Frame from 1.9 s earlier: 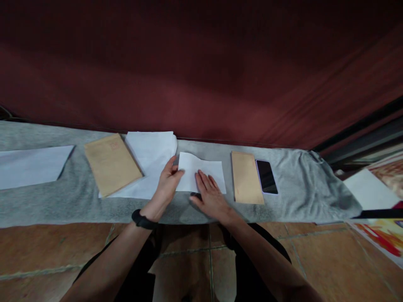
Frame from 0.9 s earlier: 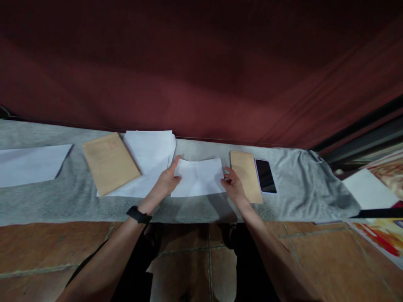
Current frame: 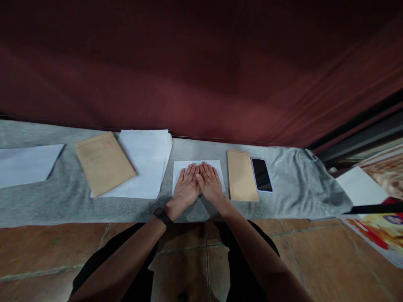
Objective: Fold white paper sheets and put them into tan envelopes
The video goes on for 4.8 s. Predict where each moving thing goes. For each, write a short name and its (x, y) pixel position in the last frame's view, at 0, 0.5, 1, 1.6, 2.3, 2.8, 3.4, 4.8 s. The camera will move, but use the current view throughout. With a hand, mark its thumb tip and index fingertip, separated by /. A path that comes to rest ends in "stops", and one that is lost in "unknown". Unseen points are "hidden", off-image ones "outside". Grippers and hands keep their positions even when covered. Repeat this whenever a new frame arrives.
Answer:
left hand: (198, 182)/(199, 169) (192, 179)/(187, 165) (190, 181)/(184, 166) (186, 195)/(196, 187) (181, 194)/(187, 193) (193, 176)/(194, 164) (188, 178)/(181, 164) (195, 187)/(189, 172)
right hand: (198, 176)/(199, 166) (202, 175)/(210, 163) (204, 174)/(211, 163) (206, 176)/(213, 165) (202, 178)/(206, 168) (198, 174)/(200, 164) (205, 177)/(213, 166) (213, 175)/(214, 174)

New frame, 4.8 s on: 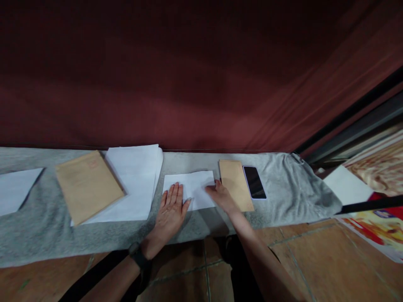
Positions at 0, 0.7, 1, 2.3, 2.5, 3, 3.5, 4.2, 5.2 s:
folded white paper sheet: (190, 191) (190, 190) (196, 166) (186, 188) stops
left hand: (188, 202)/(182, 187) (184, 198)/(181, 185) (155, 180)/(154, 165) (170, 200)/(173, 197) (174, 205)/(176, 203) (173, 199)/(169, 203) (172, 194)/(168, 178) (171, 195)/(172, 180) (187, 201)/(183, 186)
right hand: (207, 188)/(208, 187) (208, 184)/(207, 176) (209, 191)/(199, 185) (205, 199)/(202, 193) (207, 202)/(201, 200) (205, 197)/(203, 198) (204, 194)/(205, 188) (203, 193)/(205, 183) (195, 195)/(199, 181)

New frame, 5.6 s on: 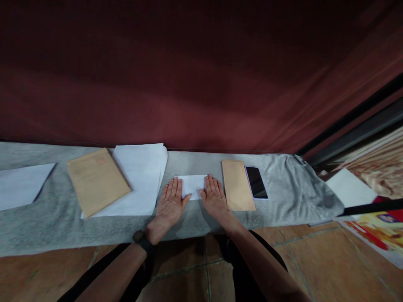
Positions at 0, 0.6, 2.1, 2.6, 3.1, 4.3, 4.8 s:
left hand: (188, 195)/(180, 181) (198, 206)/(201, 193) (199, 195)/(193, 182) (183, 182)/(182, 180) (180, 194)/(178, 185) (200, 201)/(197, 187) (196, 201)/(190, 185)
right hand: (202, 191)/(206, 178) (195, 195)/(194, 183) (205, 178)/(201, 182) (203, 183)/(201, 180) (207, 182)/(204, 177) (194, 202)/(194, 187) (201, 198)/(205, 184)

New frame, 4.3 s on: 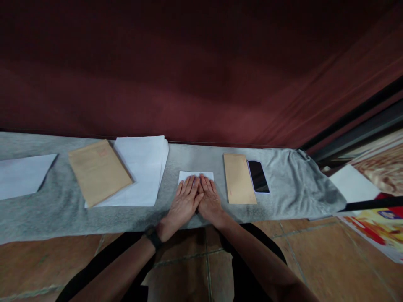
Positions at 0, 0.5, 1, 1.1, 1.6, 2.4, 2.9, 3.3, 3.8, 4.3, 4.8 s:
left hand: (201, 194)/(198, 180) (197, 194)/(191, 178) (195, 194)/(195, 183) (197, 197)/(199, 187) (197, 210)/(195, 194) (191, 208)/(191, 191) (190, 194)/(187, 180) (192, 192)/(195, 177) (192, 187)/(187, 174) (191, 191)/(189, 177) (193, 199)/(198, 184)
right hand: (195, 195)/(195, 180) (202, 191)/(206, 177) (202, 191)/(209, 177) (202, 190)/(209, 177) (204, 192)/(209, 178) (194, 202)/(197, 188) (201, 188)/(207, 178) (194, 186)/(196, 176) (198, 188)/(207, 175) (201, 188)/(206, 176) (193, 191)/(196, 179)

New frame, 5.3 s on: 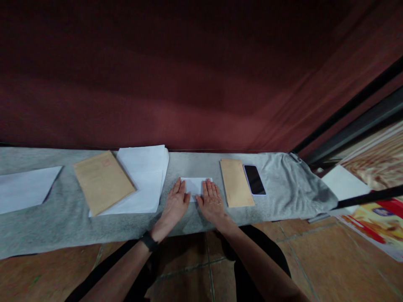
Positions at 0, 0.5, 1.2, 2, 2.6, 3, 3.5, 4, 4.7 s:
folded white paper sheet: (195, 190) (195, 192) (200, 182) (194, 187) stops
left hand: (187, 195)/(185, 183) (183, 189)/(180, 175) (189, 185)/(187, 188) (180, 192)/(180, 189) (198, 196)/(192, 182) (194, 194)/(186, 181) (191, 198)/(188, 185) (189, 197)/(185, 183) (188, 183)/(190, 173)
right hand: (197, 197)/(204, 183) (195, 206)/(201, 186) (212, 179)/(211, 178) (195, 195)/(199, 183) (202, 195)/(205, 182) (201, 197)/(204, 185) (197, 203)/(204, 187) (200, 202)/(206, 187) (204, 187)/(203, 176)

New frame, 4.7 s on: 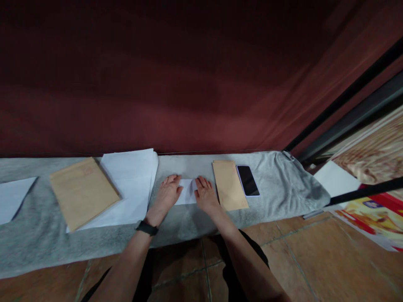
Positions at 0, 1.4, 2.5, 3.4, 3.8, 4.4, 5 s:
folded white paper sheet: (188, 191) (186, 199) (184, 195) stops
left hand: (179, 187)/(181, 177) (184, 203)/(185, 192) (172, 195)/(170, 197) (173, 195)/(169, 197) unknown
right hand: (197, 191)/(196, 180) (187, 204)/(187, 190) (202, 185)/(209, 171) (201, 185)/(200, 178) (185, 204)/(187, 189) (194, 207)/(192, 192) (197, 206)/(197, 192)

